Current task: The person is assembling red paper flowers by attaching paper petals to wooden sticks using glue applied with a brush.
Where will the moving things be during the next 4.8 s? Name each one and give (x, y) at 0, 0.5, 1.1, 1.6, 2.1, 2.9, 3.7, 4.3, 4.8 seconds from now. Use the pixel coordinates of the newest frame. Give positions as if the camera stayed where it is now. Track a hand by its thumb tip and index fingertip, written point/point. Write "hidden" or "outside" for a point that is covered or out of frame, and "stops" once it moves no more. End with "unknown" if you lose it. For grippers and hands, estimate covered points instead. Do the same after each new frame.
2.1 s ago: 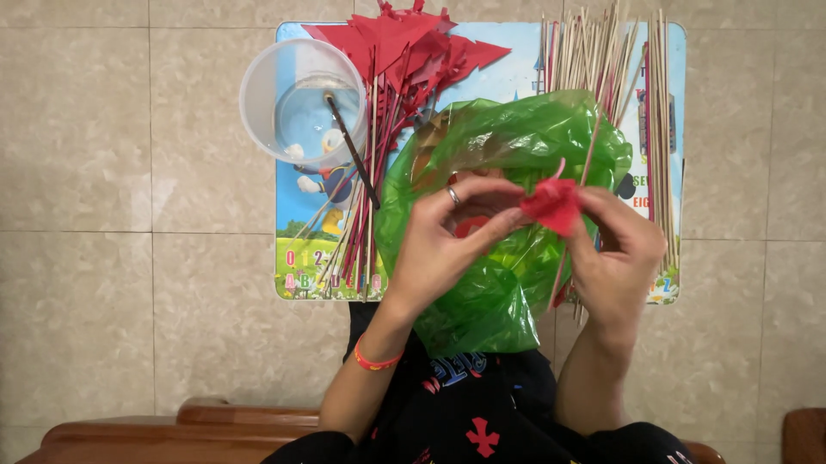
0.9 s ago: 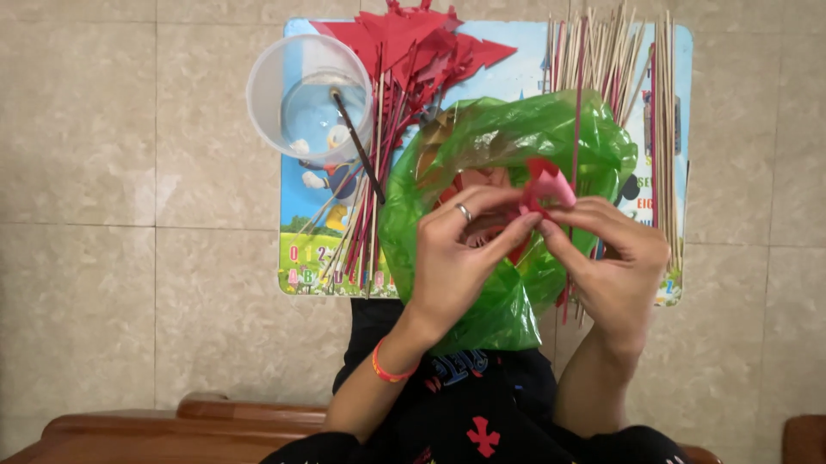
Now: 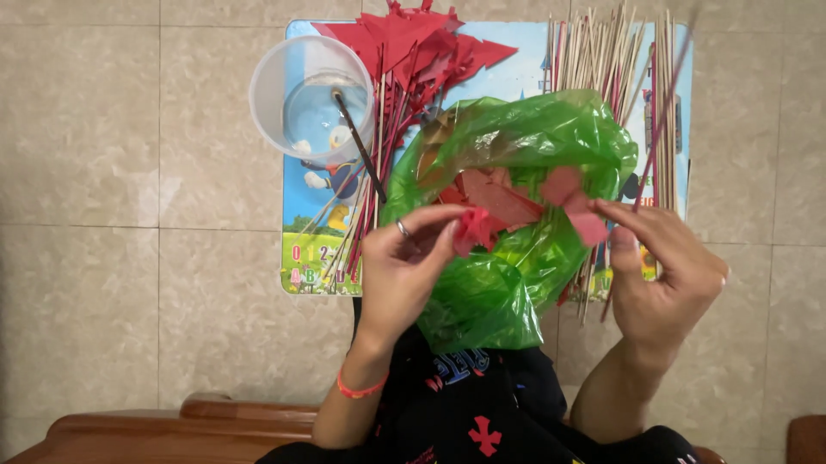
thin wooden stick with red end: (647, 174) (497, 145) (496, 162) (494, 177) (431, 142) (381, 217) (325, 186) (268, 154) (263, 141)
fringed red paper strip: (472, 228) (483, 247) (490, 249) (461, 240) (458, 238) (466, 296) (545, 273) (546, 270) (551, 263)
folded red paper piece: (574, 205) (551, 198) stops
left hand: (458, 229)/(466, 212) (467, 249)/(475, 225) (475, 287)/(456, 238) (454, 249)/(454, 233) (468, 264)/(463, 246) (370, 211)/(395, 178) (314, 239)/(319, 214) (264, 164)/(263, 167) (268, 145)/(275, 133)
right hand: (613, 218)/(611, 198) (510, 254)/(510, 225) (522, 252)/(518, 231) (479, 265)/(484, 218) (460, 260)/(459, 232) (457, 311)/(456, 299) (541, 273)/(540, 268) (547, 263)/(546, 256) (549, 257)/(550, 258)

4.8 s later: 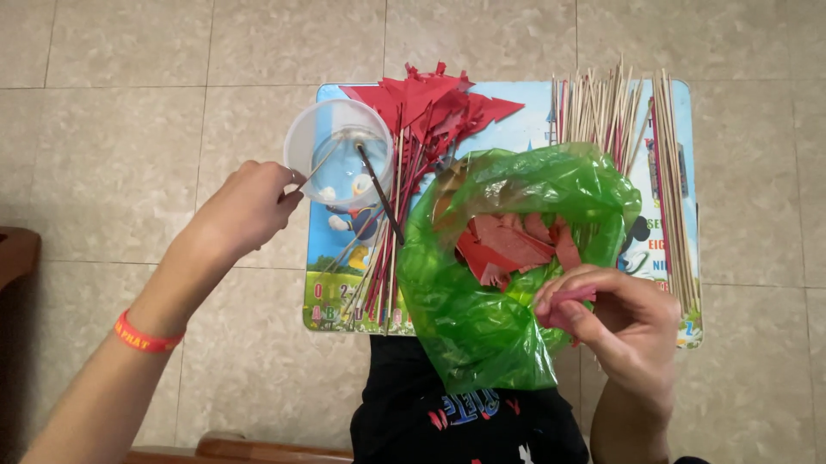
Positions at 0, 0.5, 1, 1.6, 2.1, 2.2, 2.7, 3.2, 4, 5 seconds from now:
thin wooden stick with red end: (294, 191) (296, 225) (304, 223) (331, 230) (481, 214) (477, 215) (488, 304) (486, 306) (490, 305) (473, 312)
fringed red paper strip: (565, 307) (555, 291) (555, 295) (541, 290) (486, 287) (496, 279) (547, 278) (553, 272) (550, 259) (547, 266)
left hand: (299, 194)/(305, 183) (297, 237)/(299, 213) (294, 267)/(296, 237) (315, 285)/(316, 255) (445, 304)/(442, 272) (441, 309)/(441, 277) (441, 358)/(443, 329) (444, 358)/(447, 332) (439, 348)/(439, 323) (410, 349)/(414, 306)
right hand: (563, 302)/(564, 302) (563, 287)/(562, 285) (568, 290)/(563, 286) (551, 282)/(547, 275) (490, 290)/(490, 288) (508, 275)/(503, 267) (556, 245)/(543, 238) (571, 242)/(553, 237) (584, 264)/(561, 248) (569, 253)/(555, 251)

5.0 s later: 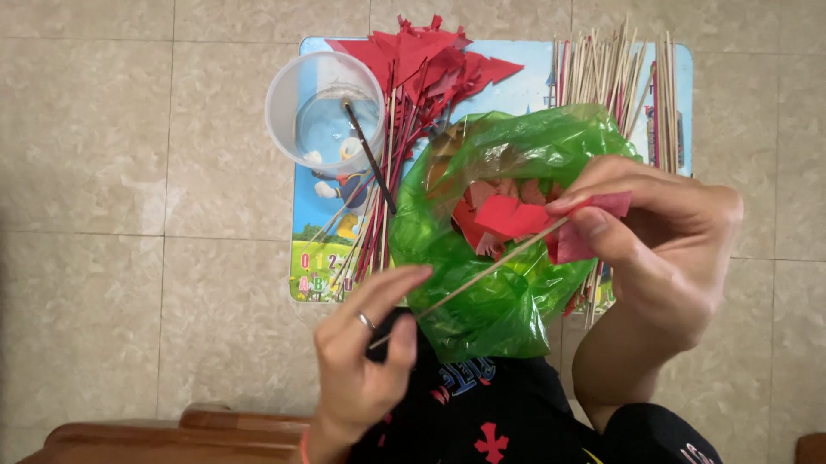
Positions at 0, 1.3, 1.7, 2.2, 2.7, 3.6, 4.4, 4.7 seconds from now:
thin wooden stick with red end: (480, 276) (504, 279) (495, 279) (483, 278) (472, 278) (486, 266) (499, 263) (511, 259)
fringed red paper strip: (561, 226) (565, 209) (562, 259) (575, 265) (518, 200) (505, 191) (446, 206) (469, 193)
left hand: (411, 314)/(417, 269) (551, 286)/(551, 237) (538, 271)/(544, 252) (550, 275)/(553, 256) (496, 209)/(500, 196) (497, 216)/(490, 196) (494, 253)/(460, 170) (473, 226)/(488, 194)
right hand: (587, 211)/(571, 209) (586, 250)/(562, 229) (573, 249)/(549, 232) (593, 254)/(543, 225) (498, 336)/(495, 267) (476, 289)/(470, 276) (501, 271)/(500, 255) (507, 271)/(501, 256)

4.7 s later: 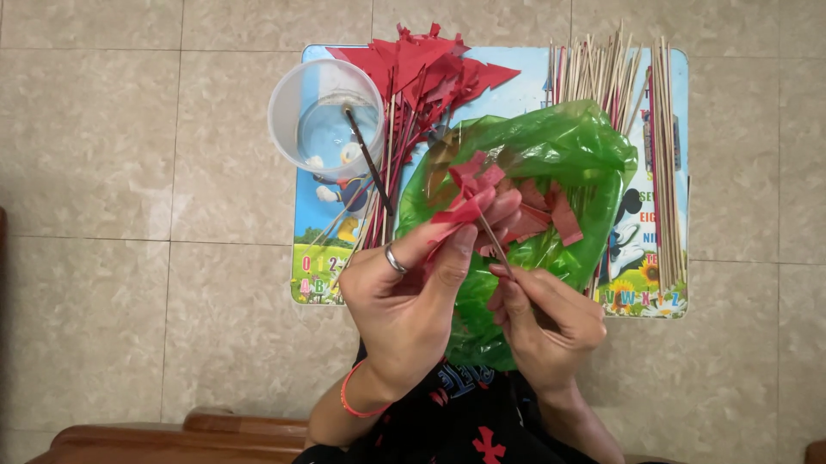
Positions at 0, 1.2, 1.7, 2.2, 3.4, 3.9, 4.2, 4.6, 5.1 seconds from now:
fringed red paper strip: (465, 200) (454, 193) (481, 187) (468, 179) (490, 181) (489, 179) (479, 174) (473, 167) (489, 174)
left hand: (466, 232)/(480, 201) (459, 219)/(491, 204) (477, 228)/(485, 221) (443, 222)/(452, 210) (479, 236)/(489, 217) (486, 235)/(492, 215) (479, 232)/(487, 214) (475, 229)/(487, 221) (486, 234)/(487, 223)
right hand: (505, 276)/(499, 262) (499, 298)/(482, 285) (503, 295)/(480, 285) (500, 289)/(480, 282) (515, 281)/(481, 284) (516, 281)/(486, 285) (500, 283)/(498, 273) (504, 282)/(486, 272) (507, 281)/(487, 275)

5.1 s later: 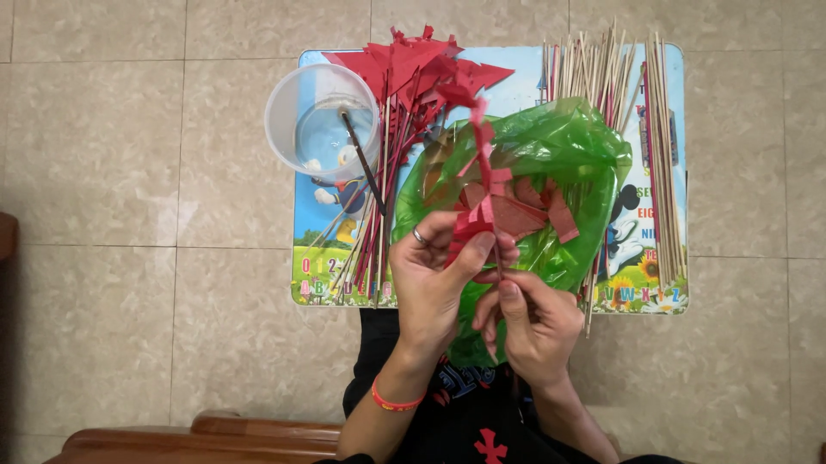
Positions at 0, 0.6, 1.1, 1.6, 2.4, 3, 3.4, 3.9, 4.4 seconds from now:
thin wooden stick with red end: (497, 255) (511, 266) (509, 265) (505, 259) (493, 271) (489, 256) (501, 250) (492, 248) (492, 245)
fringed red paper strip: (484, 174) (528, 196) (526, 187) (515, 183) (472, 194) (465, 173) (494, 167) (469, 167) (468, 167)
left hand: (481, 234)/(482, 223) (505, 263)/(504, 245) (501, 256)/(500, 241) (494, 256)/(490, 236) (472, 255)/(475, 241) (471, 249)/(465, 231) (490, 261)/(482, 234) (493, 260)/(487, 244) (489, 255)/(477, 229)
right hand: (505, 280)/(485, 275) (540, 212)/(521, 207) (541, 225)/(527, 213) (530, 245)/(517, 226) (494, 306)/(461, 313) (502, 308)/(463, 320) (518, 320)/(477, 334) (527, 313)/(485, 320) (514, 299)/(485, 299)

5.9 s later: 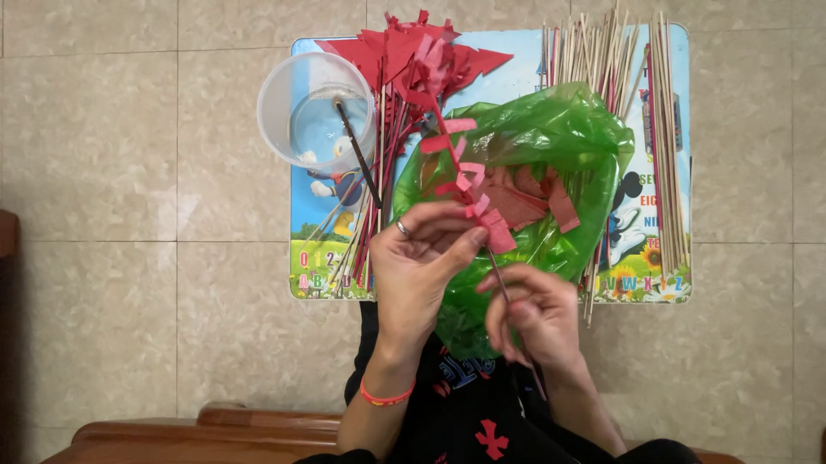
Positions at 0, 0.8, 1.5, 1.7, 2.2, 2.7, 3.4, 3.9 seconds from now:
thin wooden stick with red end: (485, 240) (368, 225) (234, 220) (233, 213) (239, 210) (244, 209) (260, 193) (287, 176)
fringed red paper strip: (454, 155) (306, 161) (149, 192) (159, 185) (174, 182) (182, 179) (198, 158) (229, 133)
left hand: (476, 237)/(466, 209) (364, 230)/(357, 216) (224, 217)/(216, 211) (228, 214)/(224, 208) (240, 215)/(235, 207) (246, 216)/(239, 206) (253, 196)/(248, 188) (280, 178)/(277, 170)
right hand: (511, 288)/(486, 290) (411, 262)/(399, 261) (312, 241)/(310, 158) (296, 182)/(308, 148) (306, 190)/(325, 178) (309, 190)/(334, 182) (298, 187)/(288, 164) (329, 206)/(278, 178)

